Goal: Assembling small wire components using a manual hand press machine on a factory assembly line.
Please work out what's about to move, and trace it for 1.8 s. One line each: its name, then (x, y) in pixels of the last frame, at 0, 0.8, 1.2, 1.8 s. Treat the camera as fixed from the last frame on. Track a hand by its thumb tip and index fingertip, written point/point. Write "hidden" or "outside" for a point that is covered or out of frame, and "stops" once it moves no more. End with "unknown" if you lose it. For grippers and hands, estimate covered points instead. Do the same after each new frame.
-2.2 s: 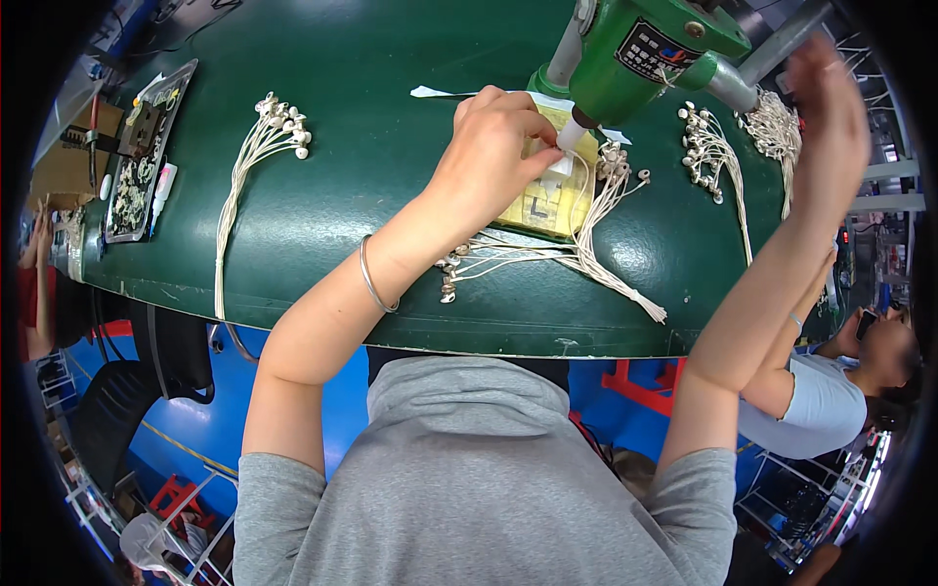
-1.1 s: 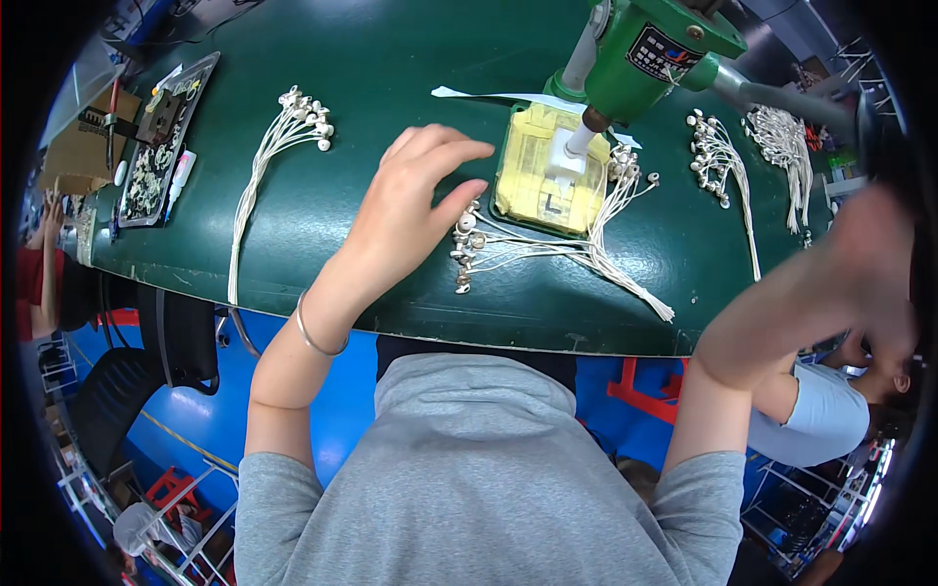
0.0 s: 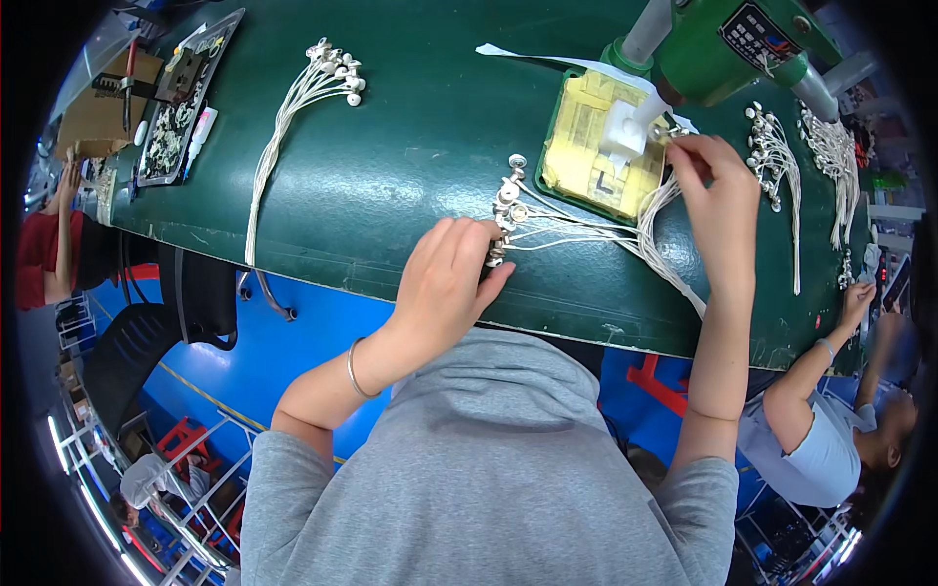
white wired earbud: (497, 246) (613, 183) (637, 127) (639, 131)
left hand: (503, 269)/(497, 238) (558, 235)/(555, 168) (595, 182)/(608, 109) (605, 187)/(629, 124)
right hand: (677, 153)/(681, 143) (631, 197)/(626, 181) (661, 138)/(656, 124) (656, 146)/(654, 131)

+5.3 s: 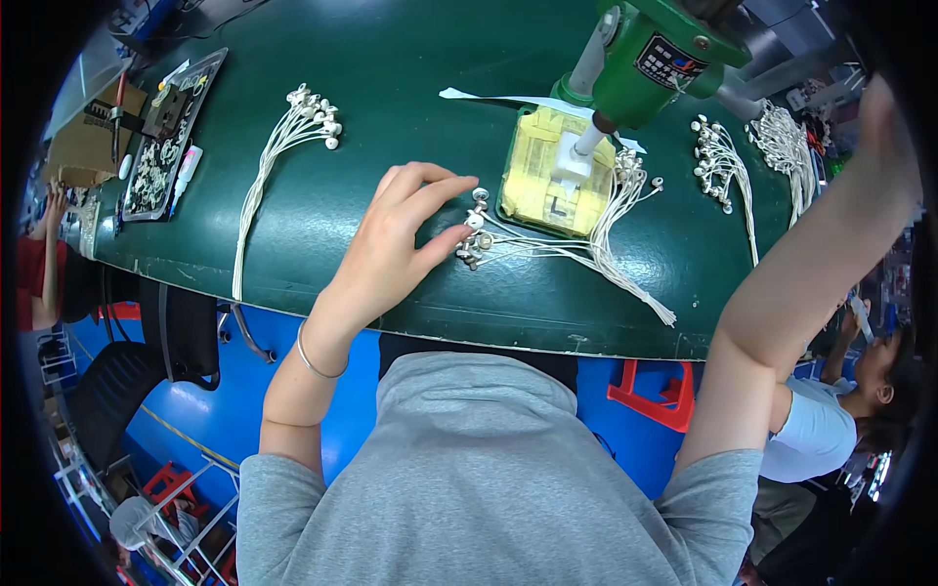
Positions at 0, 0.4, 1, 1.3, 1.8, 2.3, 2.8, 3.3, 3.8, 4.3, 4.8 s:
white wired earbud: hidden hidden (485, 246) (517, 225) (558, 205) (573, 154) (588, 155) (588, 156) (578, 149) stops
left hand: (464, 232)/(474, 185) (471, 271)/(477, 239) (474, 262)/(478, 244) (507, 242)/(509, 220) (546, 224)/(552, 194) (558, 177)/(560, 149) (547, 198)/(568, 149) (545, 198)/(567, 151) (542, 173)/(563, 149) (551, 162)/(569, 146) (563, 159)/(566, 145)

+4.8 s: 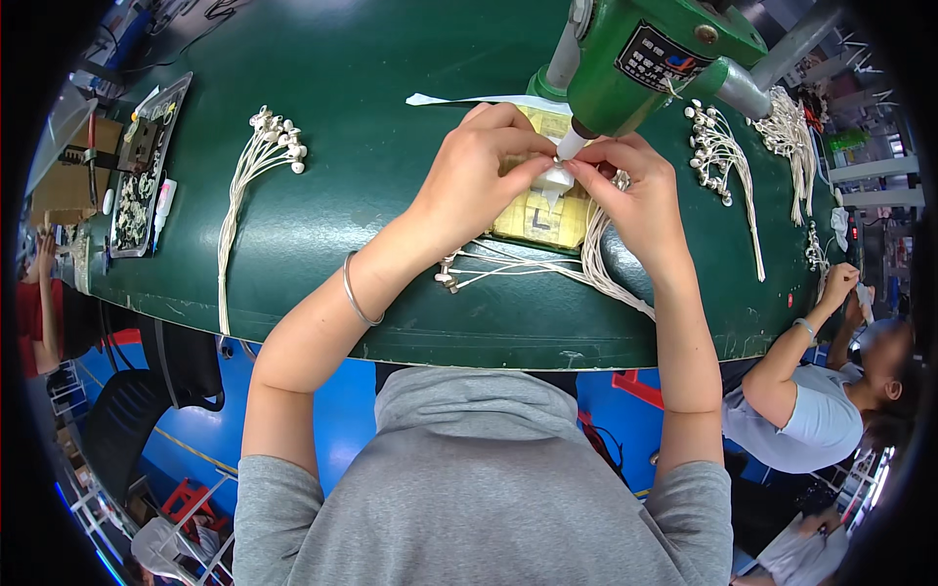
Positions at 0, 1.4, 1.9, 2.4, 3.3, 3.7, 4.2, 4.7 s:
metal press lever with black knob: (794, 44) hidden (825, 131) (792, 48) stops
white wired earbud: hidden hidden hidden hidden (454, 282) (467, 282) (576, 190) (567, 159)
left hand: (543, 165)/(545, 148) (550, 162)/(544, 146) (451, 215)/(461, 176) (425, 276)/(432, 235) (441, 290)/(456, 274) (462, 298)/(475, 263) (471, 267)/(483, 225) (538, 190)/(547, 140)

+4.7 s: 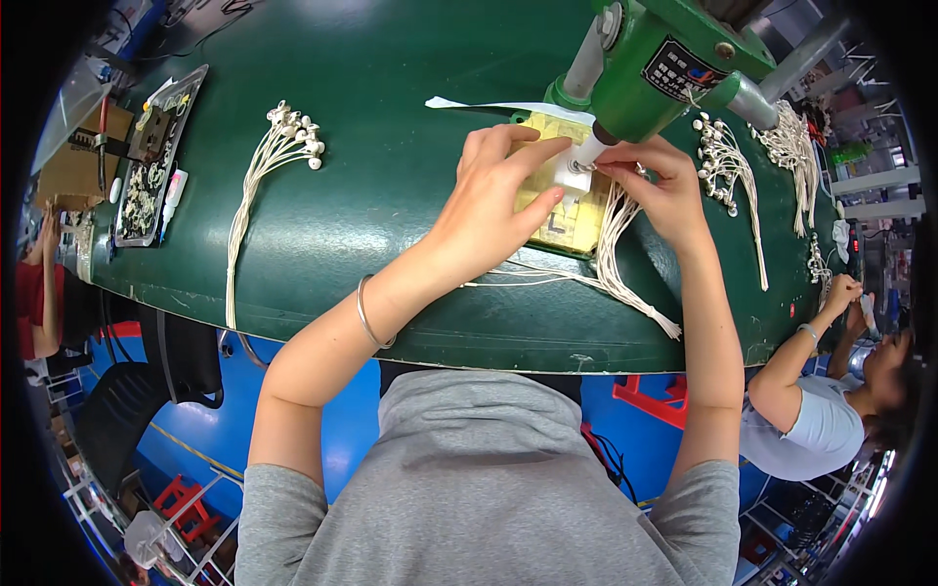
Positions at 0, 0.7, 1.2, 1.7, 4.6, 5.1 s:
left hand: (553, 194)/(563, 146) (534, 214)/(566, 170) (531, 202)/(572, 174) (544, 166)/(559, 153) unknown
right hand: (608, 169)/(597, 154) (602, 160)/(590, 142) (594, 169)/(590, 157) (588, 174)/(589, 159) unknown

